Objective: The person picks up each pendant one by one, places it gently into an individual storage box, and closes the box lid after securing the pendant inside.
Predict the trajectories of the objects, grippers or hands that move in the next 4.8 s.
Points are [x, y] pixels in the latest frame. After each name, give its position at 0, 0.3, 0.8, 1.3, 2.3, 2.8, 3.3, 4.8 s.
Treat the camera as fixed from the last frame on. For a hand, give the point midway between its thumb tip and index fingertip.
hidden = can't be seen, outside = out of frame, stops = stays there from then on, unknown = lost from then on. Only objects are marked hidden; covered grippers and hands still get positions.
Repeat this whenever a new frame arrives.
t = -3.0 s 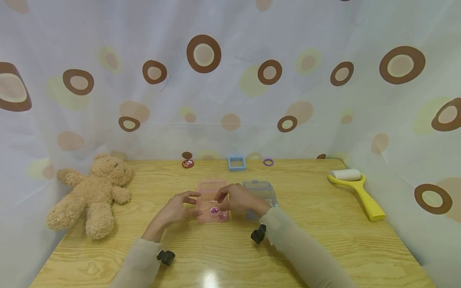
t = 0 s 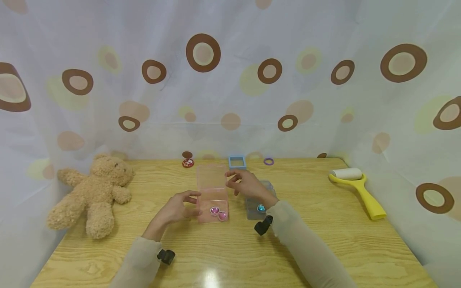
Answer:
left hand: [207, 201] [208, 201] [206, 200] [205, 197] [204, 196] [205, 190] [220, 187] [256, 201]
right hand: [231, 178] [231, 176] [231, 180] [229, 194] [229, 196] [242, 186] [261, 177] [274, 182]

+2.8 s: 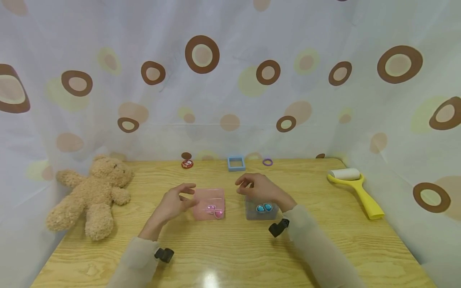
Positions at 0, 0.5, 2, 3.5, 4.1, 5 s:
left hand: [204, 191] [219, 188] [255, 201] [255, 201] [254, 200] [255, 196]
right hand: [241, 186] [260, 177] [273, 182] [280, 176] [278, 188] [278, 194]

